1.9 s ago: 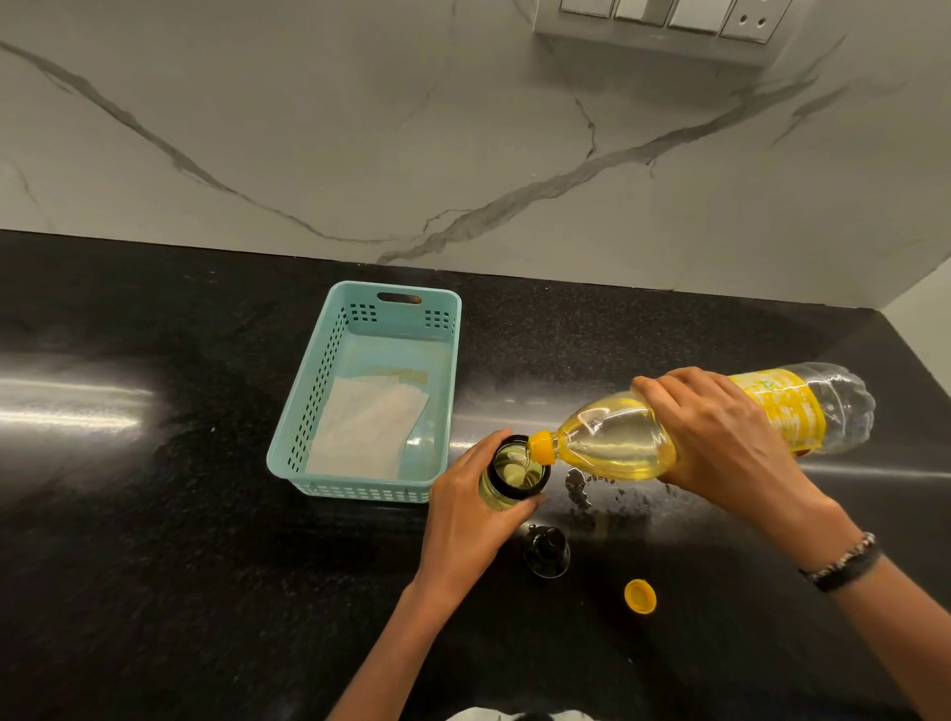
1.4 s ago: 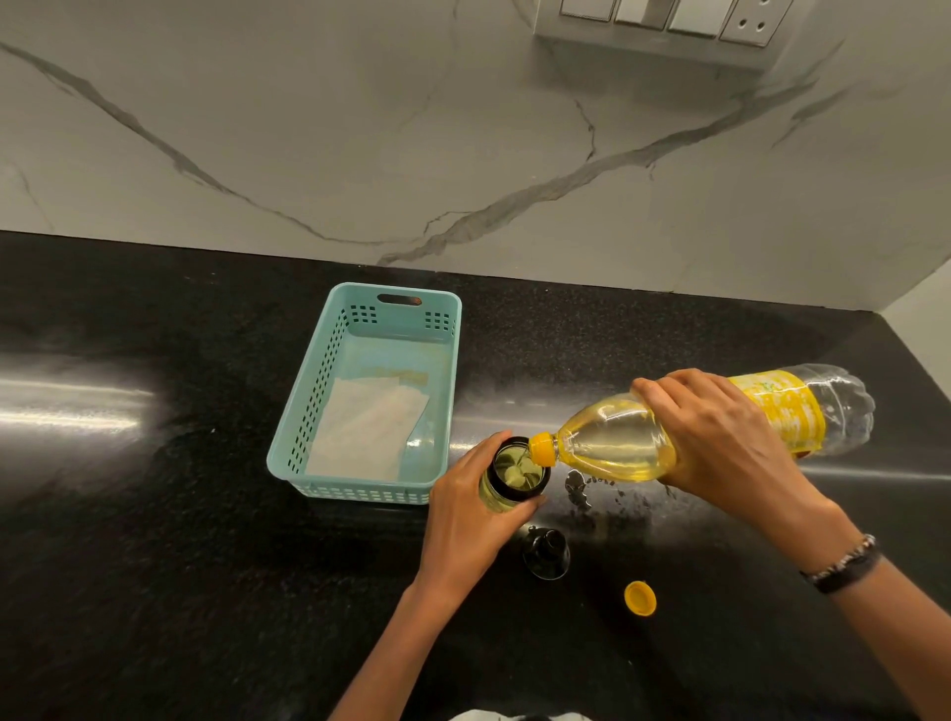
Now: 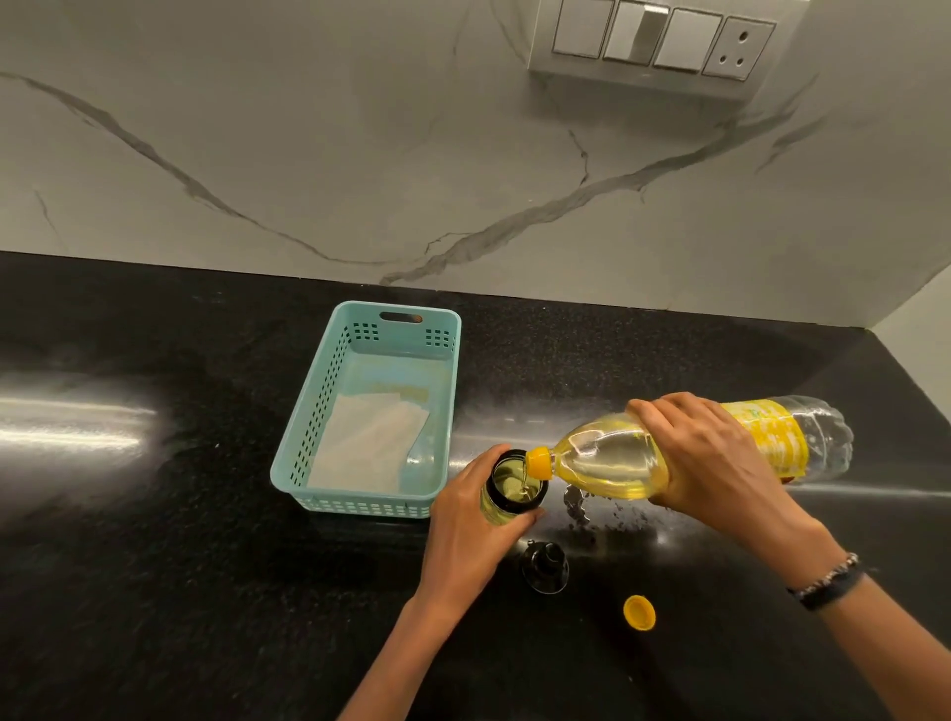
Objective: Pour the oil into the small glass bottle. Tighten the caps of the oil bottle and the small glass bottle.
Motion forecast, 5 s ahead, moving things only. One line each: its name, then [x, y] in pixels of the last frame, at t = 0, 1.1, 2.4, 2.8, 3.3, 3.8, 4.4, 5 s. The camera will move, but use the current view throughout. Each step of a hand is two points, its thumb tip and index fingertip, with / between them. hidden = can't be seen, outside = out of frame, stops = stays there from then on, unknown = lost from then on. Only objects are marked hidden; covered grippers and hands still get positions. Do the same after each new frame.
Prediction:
large plastic oil bottle: [698, 449] [660, 488] [676, 447] [678, 447] [678, 447] [678, 447] [682, 452] [684, 459]
yellow bottle cap: [639, 612] [639, 612] [639, 612] [639, 612] [641, 609] [818, 485] [800, 356] [777, 361]
left hand: [548, 514]/[522, 450] [570, 493]/[533, 418] [619, 478]/[628, 435] [609, 619]/[627, 583] [614, 621]/[632, 580] [771, 529]/[785, 461] [796, 444]/[734, 355] [779, 435]/[731, 360]
right hand: [653, 496]/[643, 414] [613, 513]/[633, 421] [664, 498]/[704, 395] [641, 639]/[649, 581] [629, 628]/[632, 586] [797, 522]/[813, 451] [809, 388]/[771, 335] [798, 378]/[723, 341]

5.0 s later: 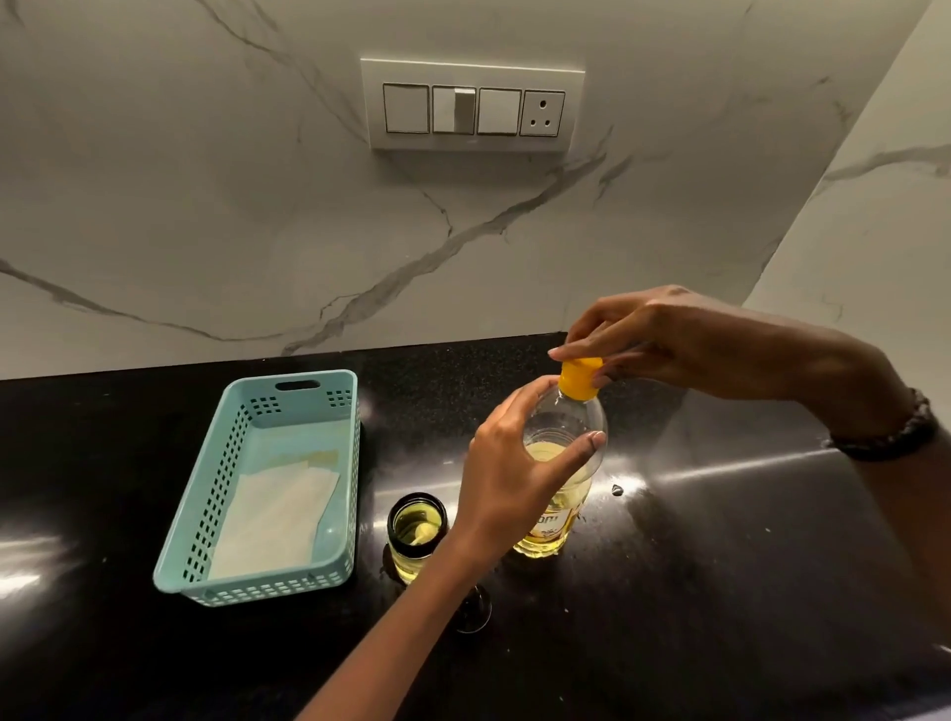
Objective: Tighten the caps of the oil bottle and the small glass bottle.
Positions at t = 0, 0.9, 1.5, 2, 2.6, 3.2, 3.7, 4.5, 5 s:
black spout lid: [473, 608] [473, 608] [473, 608] [473, 608] [462, 606] [457, 537] [412, 516] stops
left hand: [605, 431]/[566, 372] [600, 425]/[563, 374] [601, 431]/[558, 371] [435, 580]/[449, 565] [433, 618]/[435, 597] [415, 585]/[425, 554] [383, 532]/[387, 495] [400, 536]/[389, 497] [401, 532]/[391, 494]
right hand: [593, 379]/[540, 359] [584, 383]/[567, 355] [568, 393]/[575, 362] [521, 589]/[511, 582] [488, 600]/[482, 586] [485, 553]/[475, 529] [441, 539]/[423, 527] [445, 547]/[422, 527] [442, 549]/[417, 525]

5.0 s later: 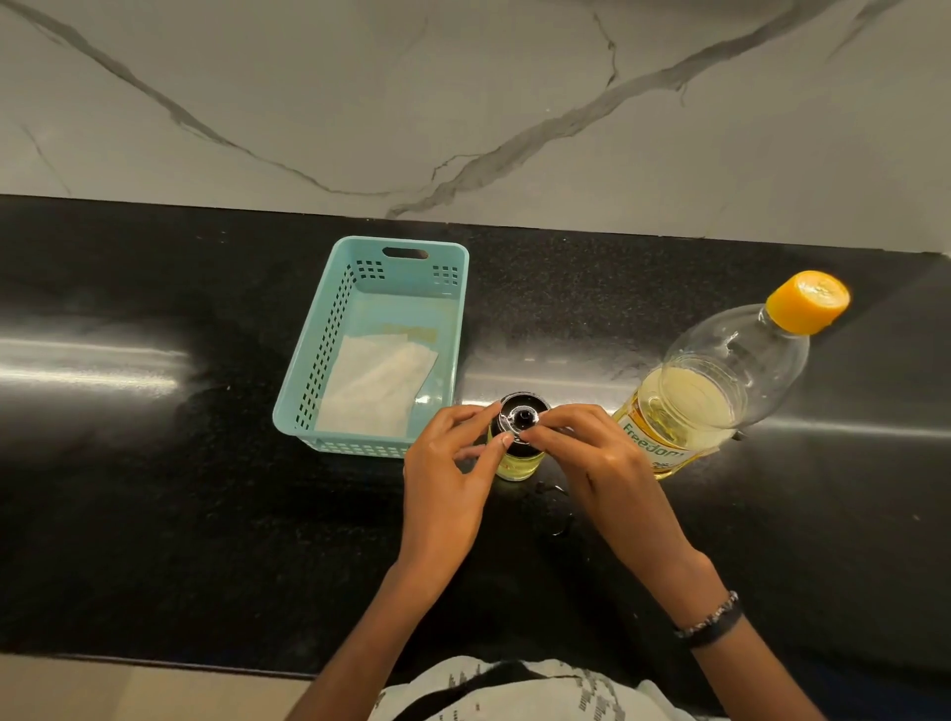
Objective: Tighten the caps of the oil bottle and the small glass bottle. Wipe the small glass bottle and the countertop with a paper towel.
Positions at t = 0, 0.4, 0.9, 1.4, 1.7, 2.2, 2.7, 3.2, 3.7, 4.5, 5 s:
black spout lid: [522, 418] [523, 419] [516, 423] [516, 423] [516, 423] [516, 423] [516, 423] [512, 436] [510, 434] [508, 431] [514, 426]
white paper towel: [374, 385] [374, 385] [374, 385] [374, 385] [372, 379] [409, 302] [561, 479] [521, 420] [522, 429] [510, 424] [541, 430]
left hand: [512, 433]/[505, 391] [514, 434]/[505, 391] [325, 351]/[330, 322] [300, 326]/[302, 306] [300, 330]/[305, 312] [375, 300]/[378, 271] [552, 464]/[582, 435] [537, 462]/[507, 373] [546, 455]/[528, 384] [535, 452]/[527, 400] [538, 452]/[526, 396]
right hand: [547, 456]/[526, 428] [541, 425]/[539, 400] [401, 340]/[399, 326] [348, 350]/[349, 334] [356, 335]/[357, 326] [390, 233]/[383, 222] [551, 486]/[542, 425] [524, 433]/[512, 418] [531, 426]/[497, 412] [505, 419]/[499, 387] [535, 401]/[533, 398]

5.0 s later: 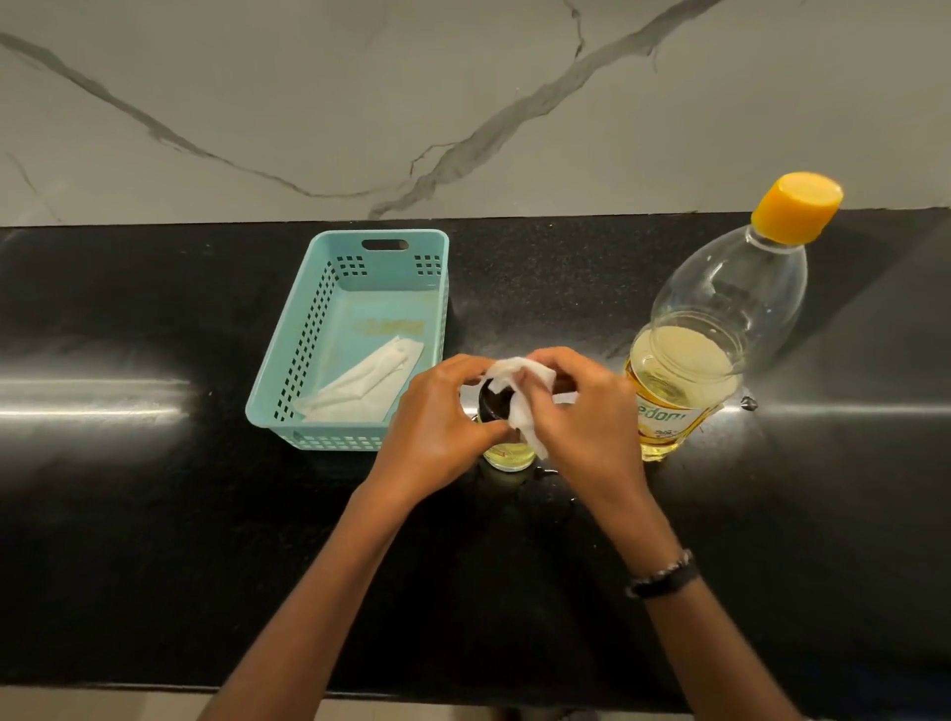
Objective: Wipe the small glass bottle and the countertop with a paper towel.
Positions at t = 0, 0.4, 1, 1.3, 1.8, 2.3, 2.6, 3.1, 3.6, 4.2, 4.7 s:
small glass bottle: [508, 434] [510, 428] [512, 429] [515, 443] [520, 469] [519, 478] [522, 480] [528, 480] [516, 470] [518, 462] [520, 457]
black spout lid: [501, 400] [509, 396] [515, 398] [519, 412] [523, 441] [522, 450] [521, 451] [529, 453] [519, 448] stops
white paper towel: [525, 394] [542, 413] [544, 410] [536, 472] [542, 496] [545, 500] [550, 470] [556, 476] [551, 458] hidden hidden
left hand: [528, 425]/[512, 367] [541, 430]/[526, 356] [539, 431]/[522, 356] [536, 450]/[534, 372] [526, 487]/[545, 398] [515, 493]/[544, 410] [512, 491]/[544, 407] [576, 486]/[541, 394] [548, 462]/[516, 383] [542, 454]/[501, 380] [539, 447]/[493, 376]
right hand: [519, 367]/[517, 365] [553, 424]/[562, 376] [548, 437]/[559, 381] [553, 473]/[558, 424] [552, 505]/[556, 446] [556, 508]/[552, 454] [551, 482]/[528, 458] [561, 468]/[540, 423] [575, 432]/[518, 418] [555, 408]/[496, 427] [537, 389]/[478, 428]

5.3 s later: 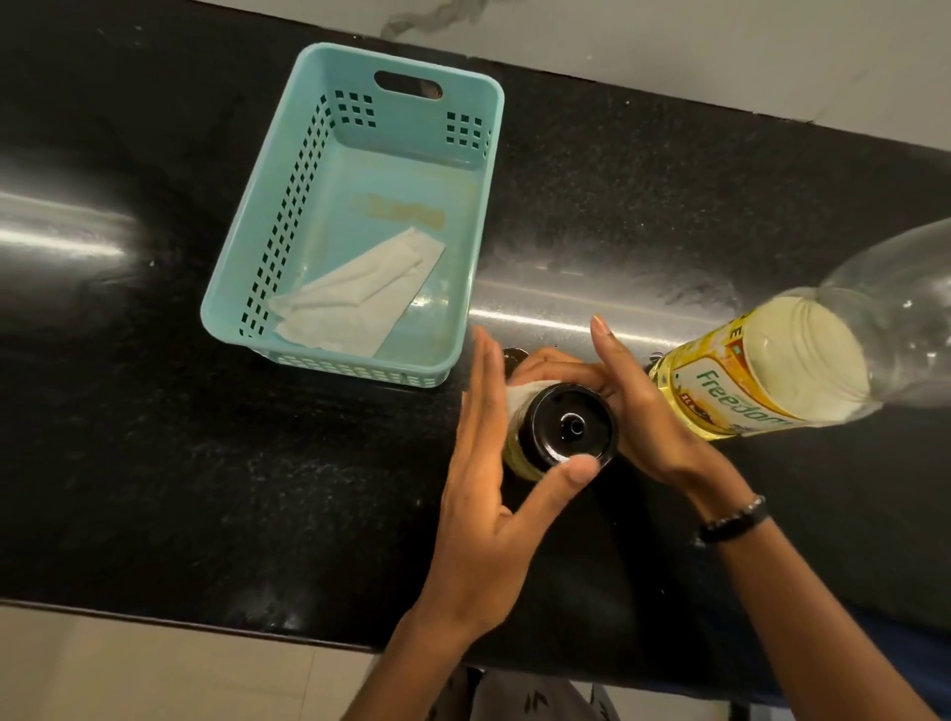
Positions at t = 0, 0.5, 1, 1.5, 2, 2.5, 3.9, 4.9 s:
small glass bottle: [553, 436] [550, 455] [556, 469] [557, 491] [558, 493] [551, 481] [550, 498] [551, 498]
black spout lid: [571, 427] [571, 446] [570, 458] [567, 467] [566, 460] [562, 455] [561, 459] [555, 452]
white paper towel: [525, 398] [515, 410] [512, 424] [506, 472] [520, 515] [522, 513] [549, 428] [519, 527]
left hand: [587, 444]/[495, 331] [499, 378]/[526, 401] [493, 430]/[514, 396] [509, 483]/[491, 418] [566, 560]/[481, 455] [557, 531]/[487, 472] [569, 430]/[588, 397] [525, 528]/[505, 454]
right hand: [587, 323]/[509, 392] [597, 418]/[550, 364] [599, 419]/[542, 372] [599, 428]/[540, 396] [602, 431]/[541, 397] [603, 429]/[546, 394] [594, 423]/[570, 355] [609, 438]/[614, 351]

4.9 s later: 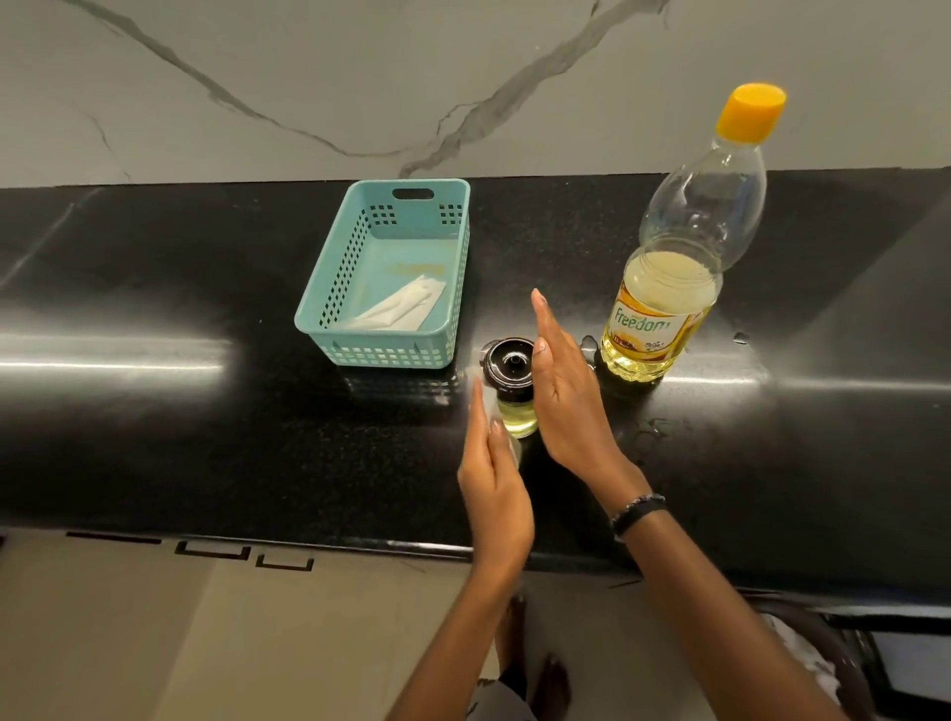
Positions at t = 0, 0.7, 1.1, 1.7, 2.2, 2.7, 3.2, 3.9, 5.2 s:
small glass bottle: [514, 394] [512, 401] [510, 400] [511, 394] [513, 386] [512, 385] [512, 392] [512, 389] [503, 376]
white paper towel: [495, 416] [522, 355] [509, 361] [544, 348] [509, 412] [498, 406] [542, 394] [544, 414] [489, 343]
left hand: [497, 412]/[480, 369] [512, 392]/[484, 342] [527, 389]/[507, 322] [518, 393]/[508, 320] [517, 372]/[520, 324] [516, 368]/[519, 322] [517, 370]/[520, 324] [514, 373]/[522, 327] [510, 372]/[468, 293]
right hand: [539, 341]/[539, 294] [524, 340]/[519, 322] [498, 356]/[492, 322] [553, 349]/[558, 332] [514, 419]/[514, 407] [511, 417]/[512, 401] [543, 395]/[546, 359] [553, 391]/[536, 365] [525, 281]/[476, 335]

